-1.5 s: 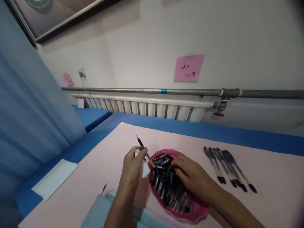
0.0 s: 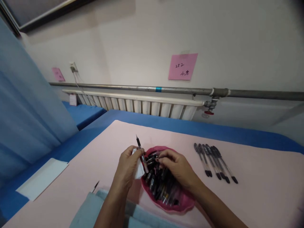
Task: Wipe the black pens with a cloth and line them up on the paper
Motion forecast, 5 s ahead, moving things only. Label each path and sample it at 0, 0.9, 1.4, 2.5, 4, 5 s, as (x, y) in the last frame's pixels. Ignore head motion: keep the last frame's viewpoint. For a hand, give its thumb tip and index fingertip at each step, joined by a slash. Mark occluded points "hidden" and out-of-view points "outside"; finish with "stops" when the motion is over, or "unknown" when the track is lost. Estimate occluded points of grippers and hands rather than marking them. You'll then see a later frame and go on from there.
small white cloth: (139, 168) (147, 188) (147, 188) (142, 188) (147, 184) (145, 186)
black pen with clear barrel: (142, 154) (159, 167) (160, 166) (158, 170) (158, 168) (157, 164)
left hand: (146, 148)/(143, 152) (162, 166)/(166, 167) (162, 165)/(166, 167) (163, 160)/(163, 170) (163, 158)/(162, 168) (159, 161)/(157, 172)
right hand: (160, 159)/(158, 159) (174, 151)/(173, 147) (174, 154)/(172, 150) (174, 156)/(174, 150) (169, 153)/(171, 157) (167, 155)/(169, 158)

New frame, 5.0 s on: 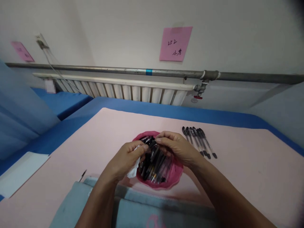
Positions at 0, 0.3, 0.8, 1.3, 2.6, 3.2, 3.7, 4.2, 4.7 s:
small white cloth: (133, 170) (132, 168) (125, 155) (125, 155) (126, 154) (125, 154) (127, 153) (124, 151) (124, 151)
black pen with clear barrel: (145, 148) (145, 148) (128, 136) (128, 135) (129, 136) (128, 136) (130, 135) stops
left hand: (148, 145)/(146, 156) (147, 144)/(144, 155) (129, 131)/(132, 136) (128, 130)/(132, 135) (132, 133)/(133, 136) (132, 133)/(132, 136) (135, 133)/(132, 134) (133, 130)/(130, 130) (132, 129)/(128, 130)
right hand: (156, 139)/(158, 141) (155, 136)/(157, 140) (149, 161)/(136, 161) (155, 160)/(151, 169) (137, 157)/(135, 159) (138, 162)/(134, 165) (135, 162)/(132, 163) (143, 149)/(142, 148) (145, 146)/(146, 145)

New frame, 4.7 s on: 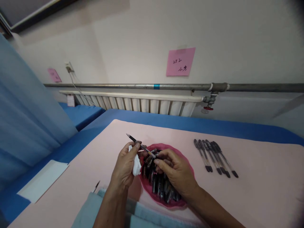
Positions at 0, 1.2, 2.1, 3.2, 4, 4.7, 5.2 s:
small white cloth: (136, 164) (140, 165) (142, 167) (137, 166) (140, 179) (140, 186) (149, 183)
black pen with clear barrel: (143, 147) (144, 149) (144, 150) (137, 147) (151, 158) (158, 164) (163, 158)
left hand: (143, 143)/(139, 143) (144, 143)/(141, 147) (145, 145)/(144, 149) (141, 143)/(140, 147) (155, 155)/(154, 160) (160, 166)/(161, 170) (164, 160)/(160, 157)
right hand: (156, 160)/(157, 159) (156, 162)/(154, 160) (156, 164)/(154, 167) (167, 186)/(160, 189) (172, 150)/(169, 146) (175, 156)/(169, 153) (162, 155)/(161, 153)

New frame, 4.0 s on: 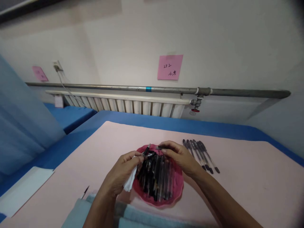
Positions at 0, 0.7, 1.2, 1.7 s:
small white cloth: (130, 181) (130, 188) (139, 183) (140, 185)
black pen with clear barrel: (141, 159) (148, 165) (152, 158) (221, 161)
black pen cap: (162, 147) (163, 152) (158, 148) (216, 147)
left hand: (145, 156)/(144, 161) (150, 166)/(151, 170) (154, 160)/(150, 157) (154, 157)/(149, 164)
right hand: (161, 150)/(159, 147) (164, 156)/(159, 153) (152, 155)/(151, 154) (216, 152)/(214, 152)

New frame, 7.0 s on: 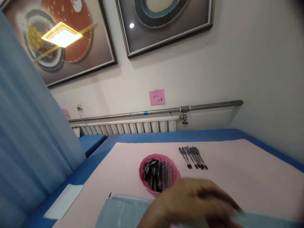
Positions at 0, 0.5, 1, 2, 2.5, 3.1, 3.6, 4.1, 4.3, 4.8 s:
small white cloth: hidden hidden (179, 158) (175, 167) (175, 166) (174, 166) (174, 164) (166, 174) (166, 173) (178, 156)
clear pen barrel: hidden hidden hidden hidden (154, 162) (155, 163) (156, 164) (154, 154) (151, 155) (161, 158)
thin black ink refill: hidden hidden hidden hidden hidden hidden hidden (159, 156) (159, 155) (180, 142)
left hand: (199, 176)/(199, 174) (142, 150)/(144, 152) (148, 152)/(149, 155) (160, 172)/(158, 175) (153, 167)/(154, 167) (160, 173)/(160, 176) (158, 167)/(158, 171) (157, 154)/(159, 161) (153, 152)/(158, 158) (163, 162)/(165, 163)

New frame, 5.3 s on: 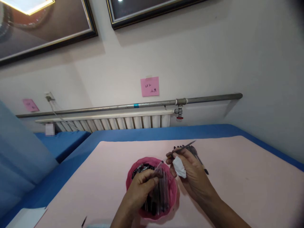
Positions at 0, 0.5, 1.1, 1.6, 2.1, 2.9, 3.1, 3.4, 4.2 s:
small white cloth: (179, 167) (177, 168) (170, 178) (167, 183) (175, 170) (175, 170) (175, 171) (168, 189) (160, 210)
clear pen barrel: (156, 170) (155, 171) (151, 168) (154, 173) (170, 167) (169, 168) (169, 167) (159, 173) (146, 184)
thin black ink refill: (182, 148) (180, 149) (155, 147) (160, 161) (171, 155) (170, 156) (170, 156) (157, 159) (142, 177)
left hand: (159, 178)/(162, 178) (157, 178)/(161, 176) (152, 166)/(154, 170) (151, 166)/(154, 172) (131, 164)/(133, 164) (145, 191)/(151, 190) (143, 191)/(150, 190) (142, 168)/(142, 165) (137, 163)/(135, 160)
right hand: (173, 152)/(175, 152) (172, 153)/(172, 154) (162, 163)/(162, 163) (158, 165)/(158, 165) (169, 157)/(170, 160) (168, 158)/(169, 161) (168, 158)/(169, 161) (159, 168)/(157, 167) (148, 188)/(146, 190)

